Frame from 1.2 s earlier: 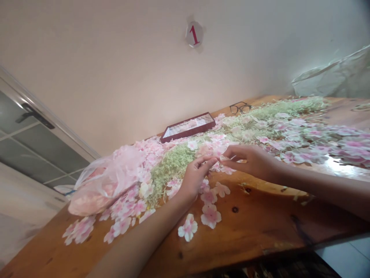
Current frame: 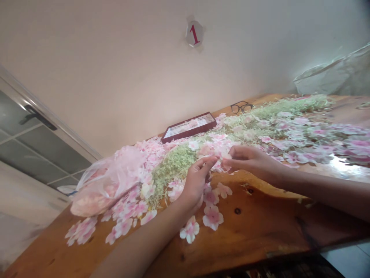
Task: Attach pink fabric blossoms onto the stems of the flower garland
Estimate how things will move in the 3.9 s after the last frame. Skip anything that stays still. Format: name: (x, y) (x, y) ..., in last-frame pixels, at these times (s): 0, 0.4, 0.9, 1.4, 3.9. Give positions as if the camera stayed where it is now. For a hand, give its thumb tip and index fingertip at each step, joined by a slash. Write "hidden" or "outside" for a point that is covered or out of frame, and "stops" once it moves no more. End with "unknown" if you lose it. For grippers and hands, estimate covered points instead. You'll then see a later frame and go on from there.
pink fabric blossom: (224, 157) (225, 158) (226, 159) (228, 163) hidden
left hand: (215, 160)/(218, 159) (219, 161)/(219, 161) (221, 163)/(221, 165) (224, 166)/(222, 170) unknown
right hand: (223, 162)/(233, 164) (224, 159)/(234, 162) (227, 161)/(233, 165) (227, 167)/(237, 171) unknown

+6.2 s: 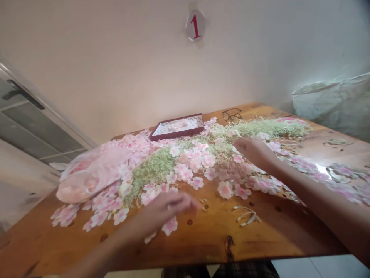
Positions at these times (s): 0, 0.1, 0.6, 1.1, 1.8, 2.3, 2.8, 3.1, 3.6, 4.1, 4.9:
left hand: (189, 203)/(198, 213) (192, 166)/(197, 166) (196, 158)/(195, 158) (201, 156)/(200, 157) (206, 159)/(205, 160) (209, 162)/(205, 159) (209, 164)/(205, 164) stops
right hand: (238, 146)/(235, 148) (237, 149)/(234, 151) (219, 171)/(214, 167) (219, 168)/(219, 169) (225, 167)/(215, 165) (218, 163)/(216, 158) (221, 160)/(220, 161) (222, 160)/(221, 160) (235, 156)/(235, 160) (222, 157)/(221, 157) (217, 161)/(215, 161)

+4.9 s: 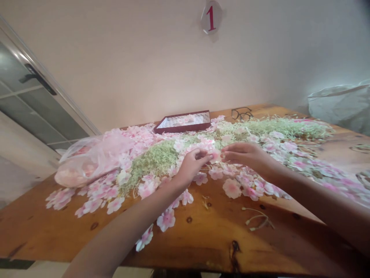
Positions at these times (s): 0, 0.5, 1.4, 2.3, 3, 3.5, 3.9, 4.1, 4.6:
pink fabric blossom: (215, 155) (215, 157) (219, 159) (222, 159) (222, 158) (225, 157) (230, 151) (230, 150) (227, 154)
left hand: (214, 155)/(208, 157) (214, 156)/(210, 158) (219, 157)/(215, 160) (218, 157)/(217, 155) (219, 160)/(217, 161) (221, 162)/(221, 162) (229, 182)/(231, 176) (226, 191)/(230, 194) (223, 179)/(232, 183)
right hand: (225, 153)/(223, 154) (224, 155)/(221, 156) (224, 156)/(222, 157) (223, 157)/(222, 163) (223, 158)/(222, 164) (222, 162)/(219, 160) (230, 151)/(231, 154) (229, 149)/(228, 151) (225, 155)/(231, 158)

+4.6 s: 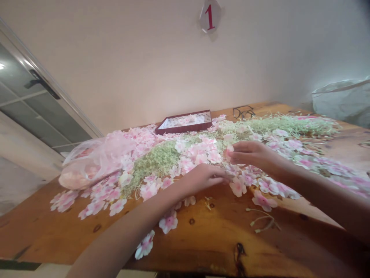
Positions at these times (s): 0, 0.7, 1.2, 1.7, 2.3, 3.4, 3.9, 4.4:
pink fabric blossom: (229, 154) (228, 155) (224, 161) (223, 160) (229, 159) (229, 151) (221, 160) (223, 161)
left hand: (226, 179)/(235, 183) (224, 171)/(228, 173) (222, 157)/(224, 157) (220, 155)/(223, 156) (234, 189)/(240, 178) (216, 162)/(215, 159) (219, 161)/(217, 161) (219, 158)/(217, 158)
right hand: (227, 155)/(234, 158) (229, 156)/(230, 159) (226, 167)/(223, 169) (225, 165)/(222, 168) (230, 159)/(231, 163) (230, 151)/(230, 156) (224, 166)/(224, 167) (223, 164)/(223, 166)

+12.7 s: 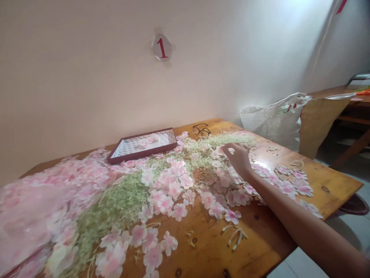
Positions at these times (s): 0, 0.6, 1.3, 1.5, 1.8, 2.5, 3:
pink fabric blossom: (220, 151) (201, 173) (193, 187) stops
right hand: (223, 148)/(222, 151) (206, 166)/(205, 173) (200, 178)/(200, 183) (200, 179)/(200, 183) (199, 188)/(199, 194) (198, 187)/(199, 188) (198, 187)/(198, 181)

